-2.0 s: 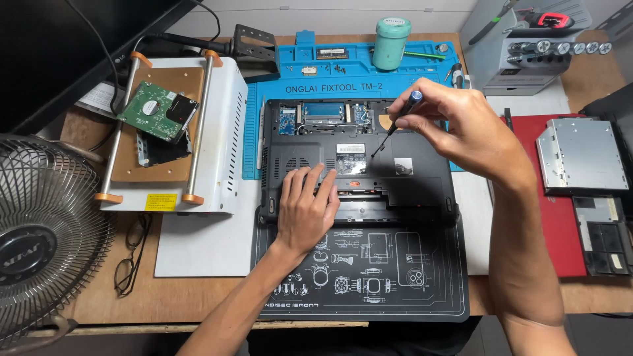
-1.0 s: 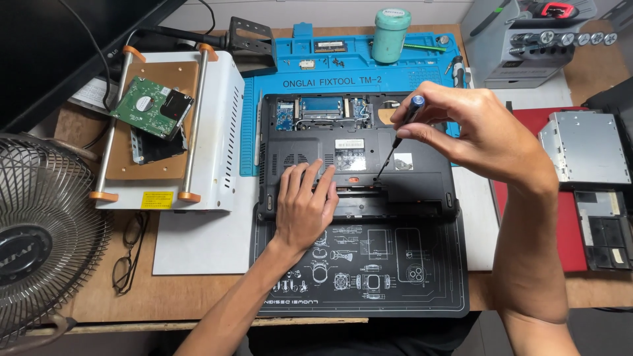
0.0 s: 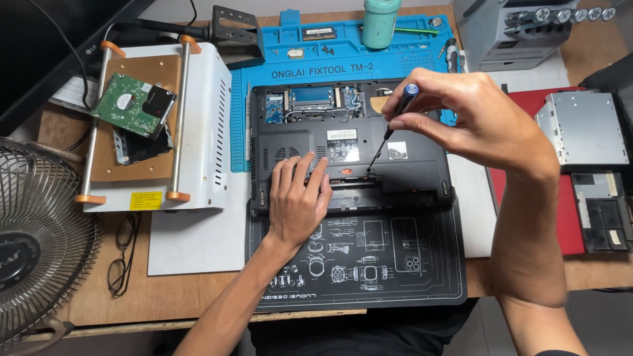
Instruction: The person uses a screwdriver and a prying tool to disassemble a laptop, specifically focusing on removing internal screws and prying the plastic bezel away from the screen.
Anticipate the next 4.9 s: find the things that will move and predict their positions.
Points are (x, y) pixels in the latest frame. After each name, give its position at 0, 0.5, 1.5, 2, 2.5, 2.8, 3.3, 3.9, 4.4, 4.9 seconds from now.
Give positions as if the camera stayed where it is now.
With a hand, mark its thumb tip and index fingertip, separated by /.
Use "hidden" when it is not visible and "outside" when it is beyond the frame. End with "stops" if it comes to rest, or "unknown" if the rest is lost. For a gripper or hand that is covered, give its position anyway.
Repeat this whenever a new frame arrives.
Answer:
black precision screwdriver with blue cap: (392, 127) (385, 133) (392, 137) (392, 148) (394, 147) (393, 147) (387, 147) stops
left hand: (324, 176)/(324, 160) (323, 176)/(324, 159) (327, 168)/(329, 157) (384, 155)/(402, 154) (390, 161)/(407, 163) (386, 161)/(400, 162) (391, 171)/(387, 156) (390, 159)/(406, 152) (395, 166)/(398, 156) (397, 165)/(393, 150)
right hand: (392, 127)/(391, 116) (385, 134)/(380, 126) (394, 138)/(394, 130) (395, 151)/(391, 143) (396, 154)/(389, 149) (400, 151)/(384, 149) (395, 149)/(377, 135) (397, 146)/(379, 126) (397, 146)/(383, 129) (392, 152)/(380, 146)

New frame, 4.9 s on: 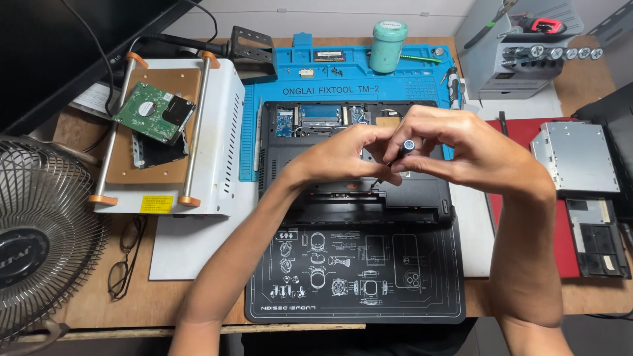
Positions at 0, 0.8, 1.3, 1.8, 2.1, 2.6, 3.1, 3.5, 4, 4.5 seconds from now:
black precision screwdriver with blue cap: (394, 162) (395, 159) (392, 159) (391, 159) (397, 156) (413, 140) (415, 130) (410, 142) stops
left hand: (402, 181)/(398, 166) (395, 174)/(406, 173) (392, 182)/(399, 175) (386, 189)/(385, 169) (371, 193)/(372, 173) (369, 177)/(366, 174) (358, 159)/(355, 160) (330, 114)/(332, 111) (333, 66)/(334, 82) (328, 91)/(328, 89)
right hand: (398, 168)/(387, 161) (403, 162)/(388, 151) (398, 164)/(384, 151) (396, 161)/(381, 152) (409, 157)/(396, 144) (429, 139)/(422, 128) (429, 128)/(427, 113) (414, 142)/(411, 129) (418, 144)/(411, 129) (413, 143)/(408, 129)

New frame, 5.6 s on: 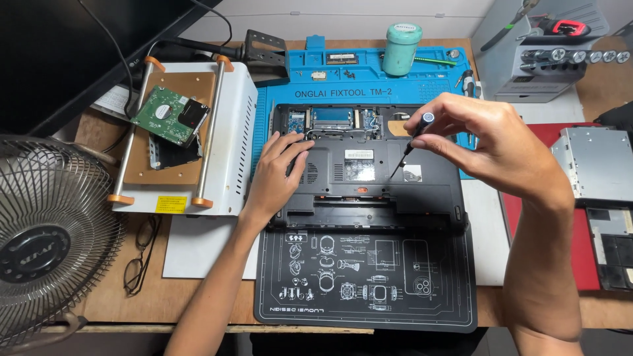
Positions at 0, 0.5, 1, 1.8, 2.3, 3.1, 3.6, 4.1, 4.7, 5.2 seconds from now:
black precision screwdriver with blue cap: (410, 145) (392, 148) (373, 148) (368, 151) (364, 154) (348, 171) (347, 174) (345, 177) (329, 174) (314, 170)
right hand: (417, 146)/(414, 131) (399, 150)/(394, 136) (384, 150)/(382, 140) (379, 155)/(375, 142) (373, 157)/(368, 144) (358, 174)/(350, 162) (357, 177)/(351, 165) (353, 183)/(346, 170) (329, 166)/(340, 146) (308, 152)/(313, 134)

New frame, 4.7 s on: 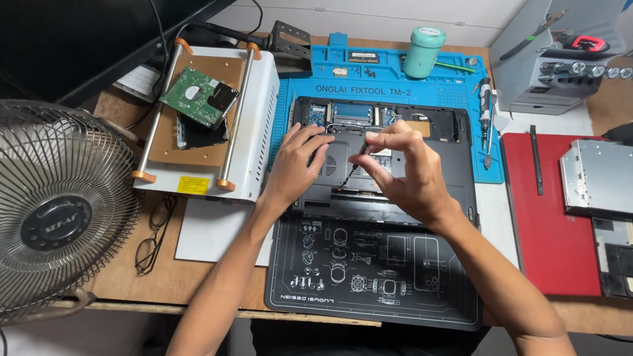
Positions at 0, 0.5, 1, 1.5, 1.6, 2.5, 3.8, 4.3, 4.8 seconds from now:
black precision screwdriver with blue cap: (357, 164) (346, 158) (355, 158) (359, 158) (361, 156) (355, 161) stops
right hand: (357, 157)/(371, 137) (341, 140)/(349, 123) (350, 142)/(364, 131) (355, 147)/(369, 141) (357, 145)/(371, 139) (353, 160)/(363, 146) stops

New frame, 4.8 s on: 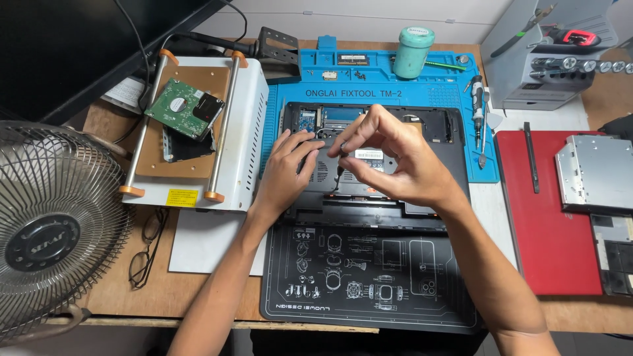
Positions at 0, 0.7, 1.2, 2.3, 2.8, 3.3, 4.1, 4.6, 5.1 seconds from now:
black precision screwdriver with blue cap: (340, 168) (338, 167) (339, 166) (358, 138) (347, 158) (344, 164) (340, 174) (333, 180) (338, 171)
left hand: (317, 151)/(325, 145) (315, 151)/(324, 145) (317, 153)/(325, 146) (339, 183)/(340, 179) (310, 175)/(337, 174) stops
right hand: (337, 167)/(343, 152) (337, 163)/(342, 148) (338, 163)/(340, 147) (368, 133)/(385, 107) (355, 152)/(360, 130) (353, 160)/(359, 139) (348, 175)/(350, 157) (333, 189)/(337, 173) (338, 183)/(348, 156)

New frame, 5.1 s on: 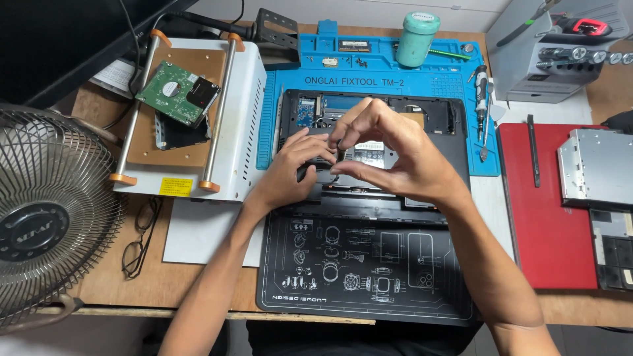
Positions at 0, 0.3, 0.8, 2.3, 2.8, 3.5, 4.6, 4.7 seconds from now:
black precision screwdriver with blue cap: (338, 161) (337, 158) (341, 153) (378, 127) (393, 125) (391, 130) (452, 133) (453, 132)
left hand: (312, 168)/(335, 165) (315, 166)/(333, 164) (315, 167)/(334, 166) (336, 176)/(335, 171) (336, 175)/(336, 170) (335, 173)/(335, 170) (363, 67)/(353, 70) (364, 64)/(353, 69)
right hand: (338, 173)/(349, 145) (339, 164)/(346, 141) (349, 150)/(347, 133) (384, 119)/(399, 85) (399, 114)/(403, 86) (393, 122)/(394, 100) (461, 130)/(447, 126) (461, 127)/(448, 124)

